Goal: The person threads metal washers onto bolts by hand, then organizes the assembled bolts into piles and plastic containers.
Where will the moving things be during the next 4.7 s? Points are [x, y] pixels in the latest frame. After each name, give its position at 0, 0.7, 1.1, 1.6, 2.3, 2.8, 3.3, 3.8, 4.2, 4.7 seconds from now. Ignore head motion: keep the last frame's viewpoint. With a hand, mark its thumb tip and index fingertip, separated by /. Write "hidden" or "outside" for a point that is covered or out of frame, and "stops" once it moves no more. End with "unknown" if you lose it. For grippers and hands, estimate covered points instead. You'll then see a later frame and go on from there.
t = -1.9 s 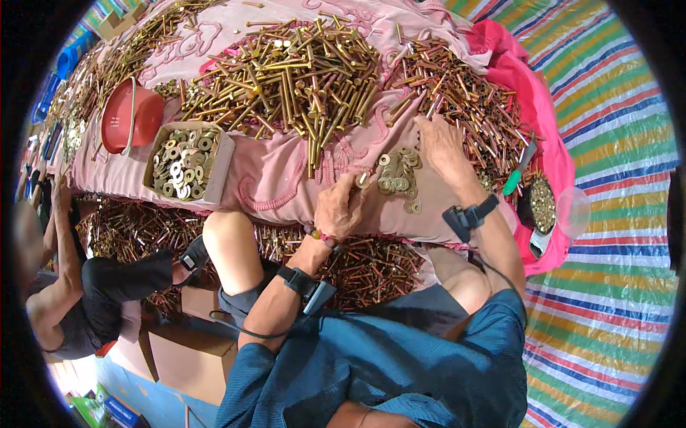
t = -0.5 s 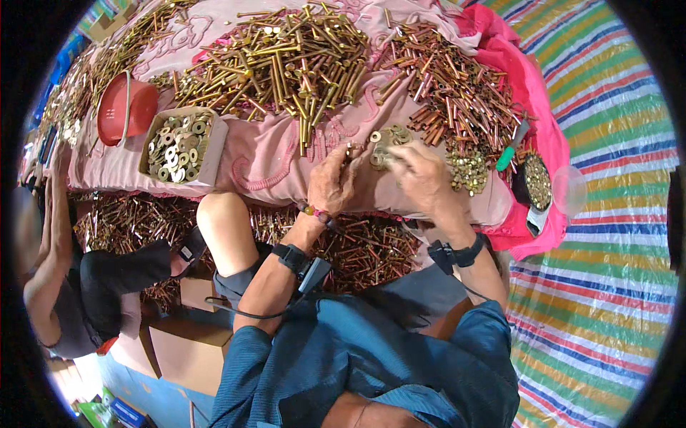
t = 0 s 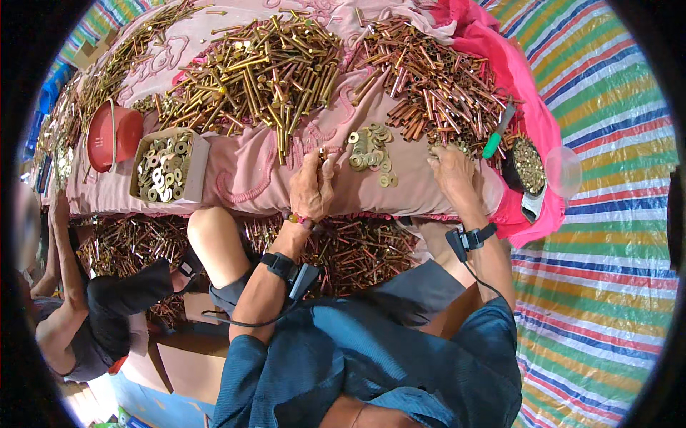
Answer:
brass bolt with washer: [323, 158] [331, 156] [337, 156] [337, 156] [333, 161] stops
small brass nut: hidden [373, 142] [350, 147] [344, 144] [339, 154] stops
left hand: [331, 159]/[327, 154] [336, 168]/[333, 153] [337, 171]/[334, 155] stops
right hand: [433, 160]/[437, 154] [382, 143]/[372, 137] [351, 150]/[343, 142] [349, 152]/[341, 138] [335, 162]/[338, 147] [334, 158]/[341, 148] [324, 164]/[336, 150] [326, 162]/[340, 152] [323, 166]/[341, 152] [329, 162]/[342, 150]

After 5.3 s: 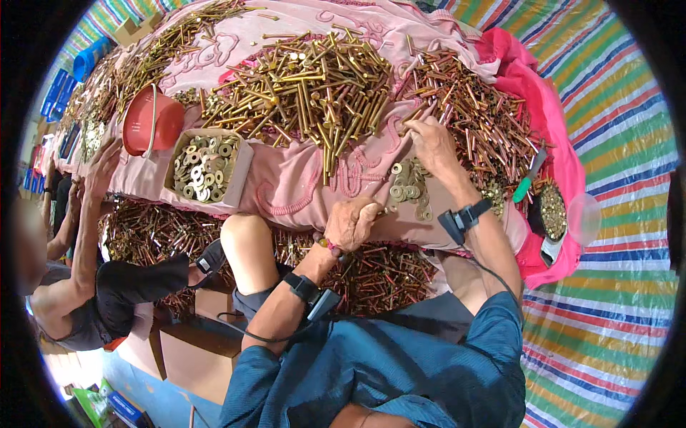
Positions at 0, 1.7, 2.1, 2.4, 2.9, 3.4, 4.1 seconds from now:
brass bolt: hidden [373, 183] [368, 177] [368, 177] [365, 172] [382, 175] [378, 172]
left hand: [377, 204]/[379, 208] [379, 190]/[378, 187] [372, 187]/[371, 180] [371, 187]/[369, 180] [372, 182]/[368, 184] [379, 191]/[376, 183] [377, 186]/[375, 181]
right hand: [414, 132]/[409, 123] [423, 177]/[423, 170] [394, 167]/[395, 159] [407, 164]/[405, 162] [412, 175]/[406, 173] [419, 220]/[416, 216] [411, 188]/[406, 182]

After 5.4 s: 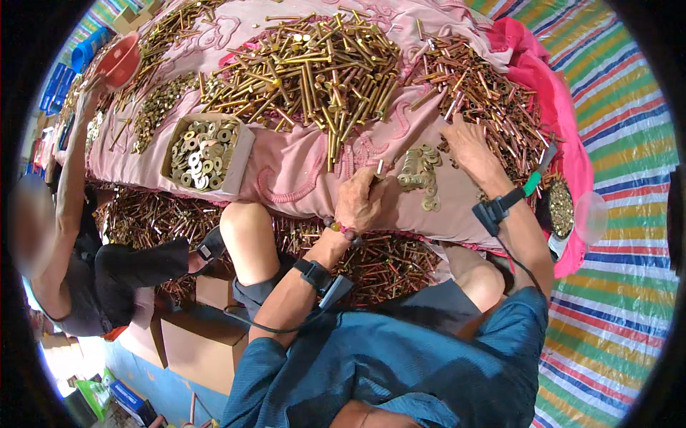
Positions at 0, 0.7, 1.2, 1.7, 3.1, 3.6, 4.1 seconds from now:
copper-colored sleeve: hidden [446, 174] [429, 164] [405, 151] [374, 175] hidden hidden
small brass nut: hidden hidden hidden hidden [457, 173] [389, 167] [389, 166]
left hand: [384, 182]/[380, 177] [381, 174]/[379, 166] [384, 176]/[383, 167] [382, 183]/[383, 171] [381, 179]/[379, 165] [379, 185]/[382, 166] [374, 196]/[383, 161]
right hand: [457, 144]/[446, 131] [457, 171]/[463, 163] [447, 194]/[460, 160] [405, 157]/[419, 118] [453, 178]/[458, 169] [392, 171]/[390, 159] [393, 169]/[390, 154]

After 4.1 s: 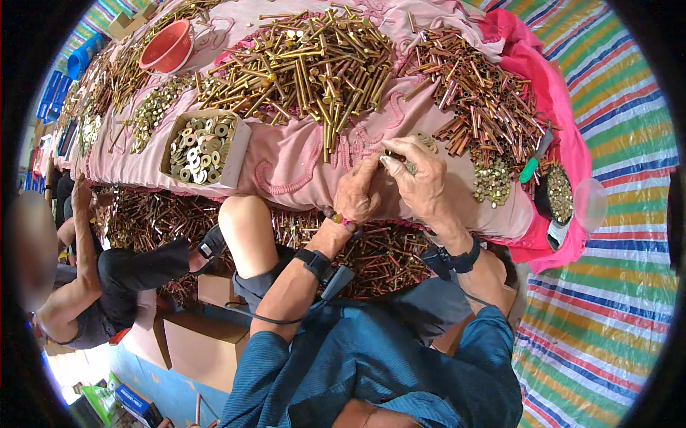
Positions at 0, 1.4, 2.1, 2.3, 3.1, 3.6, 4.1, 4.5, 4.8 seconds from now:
brass bolt: [381, 162] [377, 164] [371, 178] hidden hidden hidden hidden hidden hidden
flat metal washer: hidden hidden hidden hidden [401, 168] [405, 159] [390, 152] [376, 164] [379, 167]
left hand: [372, 186]/[380, 151] [379, 185]/[381, 165] [380, 180]/[373, 202] [382, 176]/[377, 192] [375, 169]/[372, 164] [378, 167]/[376, 160] [374, 175]/[378, 160] [376, 171]/[376, 163] [380, 176]/[380, 165]
right hand: [390, 157]/[386, 142] [381, 161]/[392, 152] [361, 120]/[356, 113] [362, 112]/[359, 111] [404, 170]/[408, 164] [407, 156]/[409, 156] [395, 146]/[394, 147] [420, 143]/[421, 134] [442, 137]/[439, 123]

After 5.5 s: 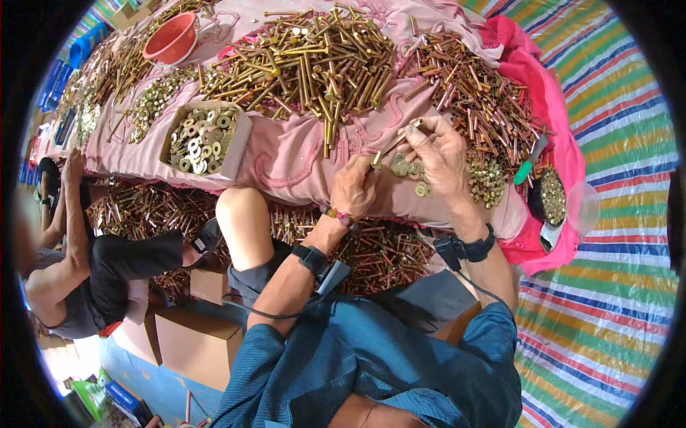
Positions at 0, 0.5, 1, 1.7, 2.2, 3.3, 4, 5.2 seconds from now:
copper-colored sleeve: [398, 139] [396, 142] [368, 166] [364, 165] [374, 167] hidden hidden hidden
small brass nut: hidden hidden hidden hidden [415, 158] [382, 157] [383, 159] hidden
left hand: [374, 173]/[376, 162] [374, 173]/[375, 167] [365, 173]/[371, 150] [373, 170]/[370, 158] [375, 175]/[377, 157] [373, 177]/[379, 163] [376, 185]/[378, 167] [361, 211]/[372, 201]
right hand: [410, 128]/[409, 127] [402, 130]/[408, 132] [371, 164]/[377, 159] [466, 179]/[467, 171] [414, 163]/[412, 156] [380, 161]/[383, 148] [373, 165]/[384, 155] [341, 128]/[327, 127]

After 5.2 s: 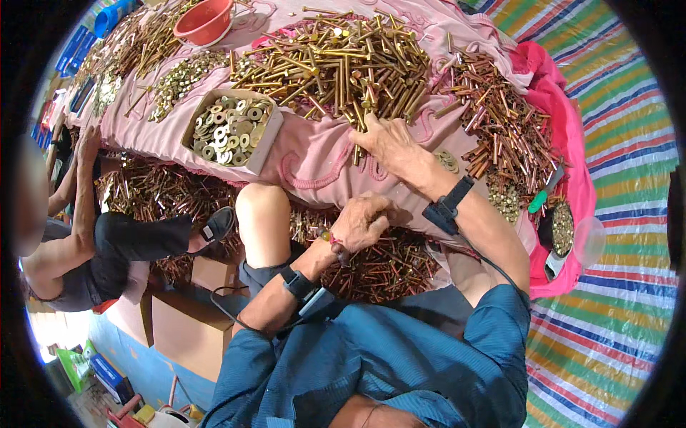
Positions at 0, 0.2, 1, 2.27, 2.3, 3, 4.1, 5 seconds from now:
brass bolt: hidden hidden [428, 164] [419, 182] [418, 180] [394, 166] [413, 178] [412, 176]
brass bolt: hidden hidden [391, 173] [399, 156] stops
copper-colored sleeve: hidden hidden hidden [465, 161] [463, 163] [474, 193] hidden hidden
left hand: [382, 223]/[394, 214] [381, 209]/[391, 200] [393, 178]/[385, 156] [418, 181]/[416, 171] [420, 182]/[417, 172] [405, 171]/[402, 160] [413, 185]/[413, 175] [414, 190]/[413, 178]
right hand: [372, 138]/[359, 135] [379, 141]/[373, 135] [430, 163]/[427, 151] [485, 161]/[484, 154] [486, 165]/[486, 158] [478, 198]/[481, 186] [457, 183]/[456, 187] [469, 154]/[456, 159]

